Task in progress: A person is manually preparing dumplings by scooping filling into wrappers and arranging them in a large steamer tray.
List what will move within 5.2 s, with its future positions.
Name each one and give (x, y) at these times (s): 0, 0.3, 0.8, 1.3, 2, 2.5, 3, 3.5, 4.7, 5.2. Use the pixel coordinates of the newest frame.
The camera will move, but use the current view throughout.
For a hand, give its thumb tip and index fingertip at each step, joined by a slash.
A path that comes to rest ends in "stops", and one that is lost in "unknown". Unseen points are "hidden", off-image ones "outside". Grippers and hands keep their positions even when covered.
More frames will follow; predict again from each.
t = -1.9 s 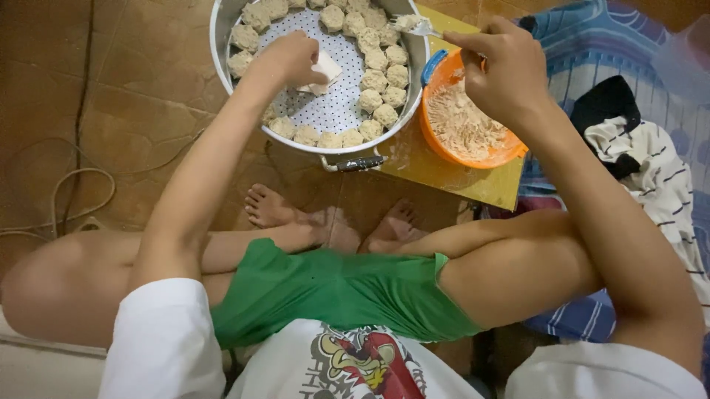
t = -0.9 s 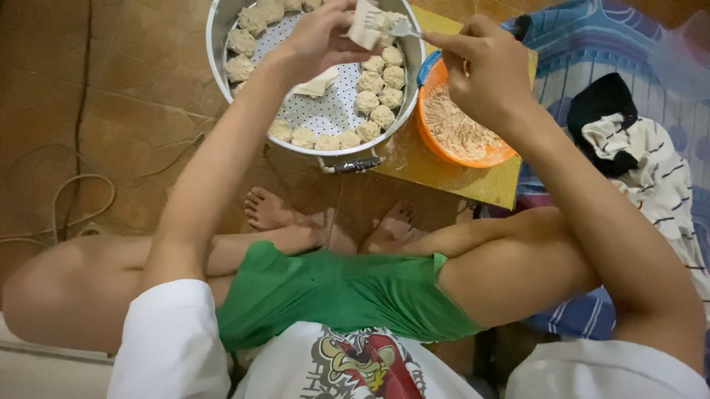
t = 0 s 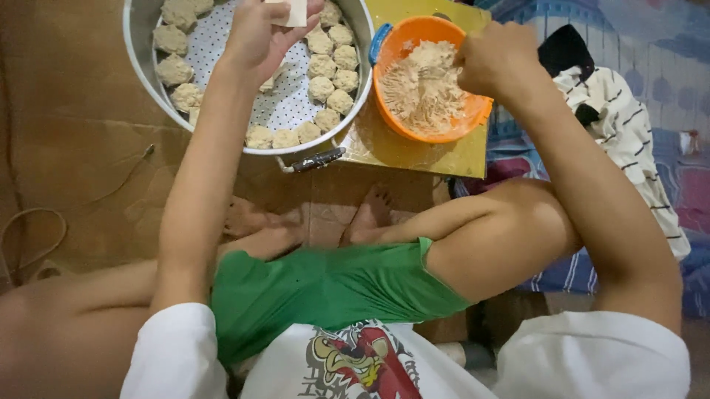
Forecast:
metal fork: (450, 64) (444, 70) (440, 77) (446, 40) (356, 9) outside (364, 9) outside (431, 76) (384, 6)
square dumpling wrapper: (290, 11) (294, 14) (298, 11) (297, 10) outside outside outside (315, 1) (326, 22) (334, 20)
left hand: (289, 12)/outside (294, 11)/outside outside outside outside outside outside (311, 4)/outside (315, 12)/outside (331, 14)/outside
right hand: (463, 68)/(455, 60) (463, 72)/(448, 76) (459, 78)/(448, 82) (462, 45)/(456, 46) (404, 31)/(377, 13) (440, 13)/outside (421, 27)/(389, 14) (433, 12)/outside (457, 82)/(436, 81) (435, 31)/(405, 12)

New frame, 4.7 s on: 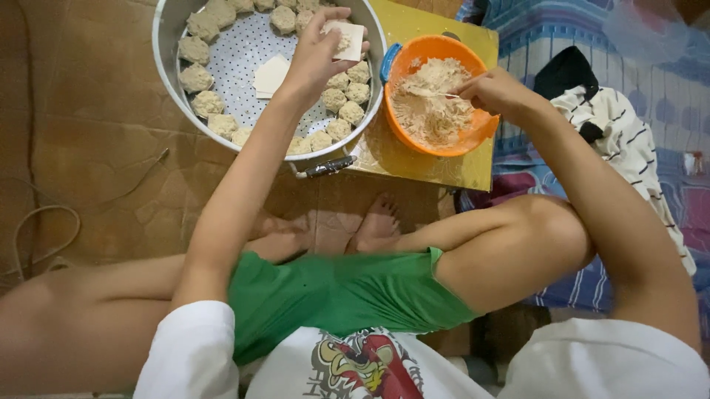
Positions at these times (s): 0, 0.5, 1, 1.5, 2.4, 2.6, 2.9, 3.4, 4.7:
metal fork: (442, 94) (401, 29) (380, 42) (392, 29) (374, 37) (373, 41) (367, 39) (368, 40) (442, 81)
square dumpling wrapper: (345, 41) (353, 39) (348, 29) (329, 19) (334, 17) (334, 18) (333, 20) (333, 23) (342, 35)
left hand: (336, 32)/(350, 16) (350, 34)/(360, 9) (334, 8)/(351, 2) (329, 21)/outside (336, 20)/outside (331, 21)/outside (328, 17)/(325, 4) (329, 22)/(317, 20) (338, 29)/(344, 10)
right hand: (467, 100)/(446, 98) (449, 52)/(421, 34) (418, 69)/(396, 49) (437, 51)/(411, 36) (425, 61)/(394, 44) (424, 63)/(391, 47) (418, 63)/(385, 45) (424, 64)/(387, 45) (477, 87)/(451, 89)

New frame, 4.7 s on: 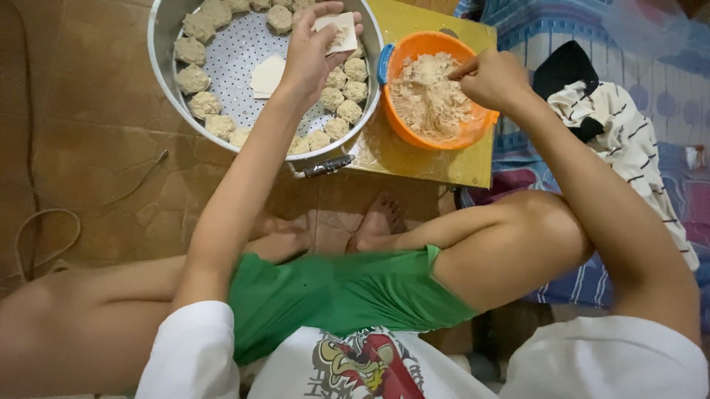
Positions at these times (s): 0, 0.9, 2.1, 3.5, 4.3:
metal fork: (439, 78) (436, 24) (386, 32) (369, 30) (439, 81)
square dumpling wrapper: (337, 32) (344, 35) (342, 34) (332, 15) (338, 28)
left hand: (334, 26)/(339, 8) (341, 31)/(351, 9) (337, 24)/outside (325, 20)/outside (328, 28)/outside
right hand: (475, 83)/(449, 85) (467, 42)/(447, 33) (442, 50)/(406, 38) (423, 47)/(393, 34) (469, 86)/(447, 82)

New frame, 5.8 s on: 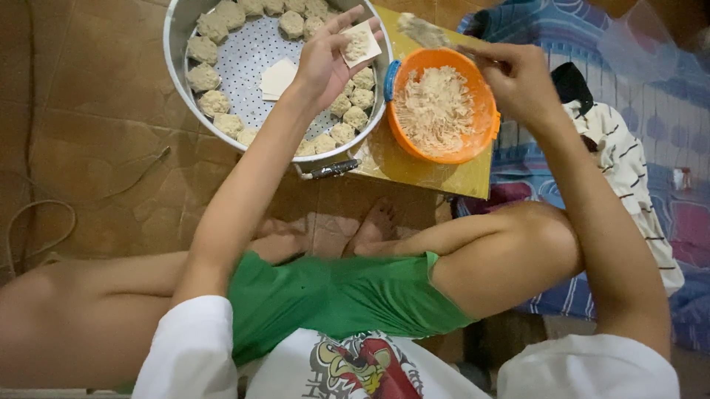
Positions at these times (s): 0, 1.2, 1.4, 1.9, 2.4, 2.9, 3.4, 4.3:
metal fork: (444, 41) (392, 46) (399, 38) (431, 23) (447, 89) (438, 92) (458, 54) (392, 49)
square dumpling wrapper: (357, 44) (353, 31) (347, 28) (346, 35) (359, 44) (357, 46) (357, 43) (355, 34)
left hand: (350, 40)/(361, 11) (353, 40)/outside (346, 34)/outside (342, 37)/(345, 12) (358, 40)/(362, 13) (356, 41)/(368, 24) (357, 43)/(354, 6) (356, 36)/(358, 1)
right hand: (482, 62)/(457, 53) (439, 66)/(413, 54) (451, 61)/(422, 41) (475, 51)/(443, 30) (468, 97)/(452, 87) (460, 101)/(435, 99) (478, 63)/(465, 67) (443, 76)/(413, 55)

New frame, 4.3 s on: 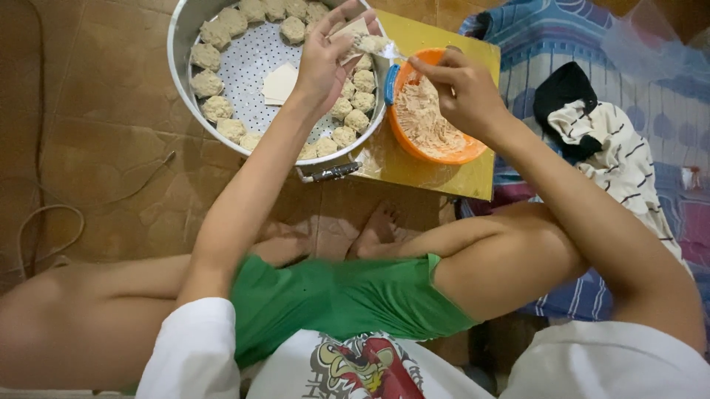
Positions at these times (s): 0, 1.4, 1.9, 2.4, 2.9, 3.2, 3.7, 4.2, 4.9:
metal fork: (392, 52) (415, 39) (446, 89) (436, 91) (447, 77) (407, 40) (389, 51) (417, 30) (399, 41)
square dumpling wrapper: (355, 39) (337, 29) (350, 45) (355, 49) (354, 49) (357, 52) (355, 47) (341, 37) (351, 37)
left hand: (355, 40)/(357, 6) (331, 24)/(323, 1) (351, 41)/(354, 20) (351, 46)/(363, 26) (349, 46)/(358, 18) (357, 52)/(356, 5) (343, 27)/outside (343, 25)/outside (350, 27)/outside
right hand: (443, 78)/(412, 58) (462, 60)/(432, 41) (470, 99)/(451, 89) (460, 93)/(436, 96) (464, 87)/(456, 86) (454, 63)/(425, 47) (432, 76)/(408, 60) (468, 55)/(438, 36) (454, 67)/(422, 46)

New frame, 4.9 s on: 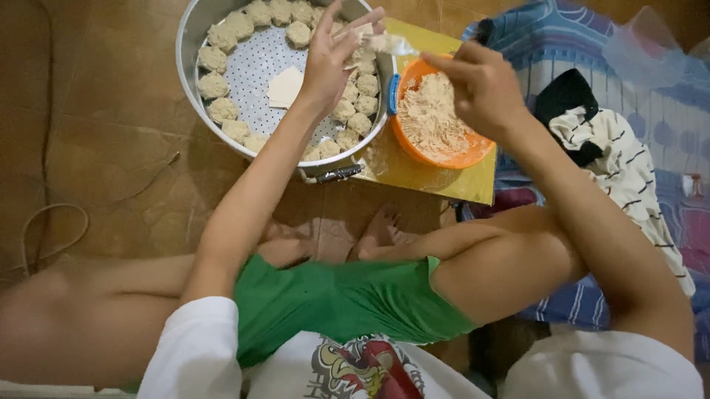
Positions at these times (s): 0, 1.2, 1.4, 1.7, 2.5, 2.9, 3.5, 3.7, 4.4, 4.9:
metal fork: (404, 48) (397, 37) (388, 48) (389, 49) (396, 45) (424, 33) (446, 99) (437, 99) (453, 78) (440, 92)
left hand: (357, 33)/outside (349, 37)/(341, 2) (344, 32)/outside (345, 29)/outside (344, 31)/(355, 4) (345, 36)/(347, 8) (355, 47)/(358, 24) stops
right hand: (458, 74)/(427, 53) (450, 59)/(418, 45) (442, 68)/(410, 54) (443, 70)/(408, 57) (452, 57)/(417, 50) (473, 55)/(441, 37) (468, 107)/(449, 102) (459, 107)/(441, 104) (465, 83)/(461, 85) (465, 108)/(456, 114)

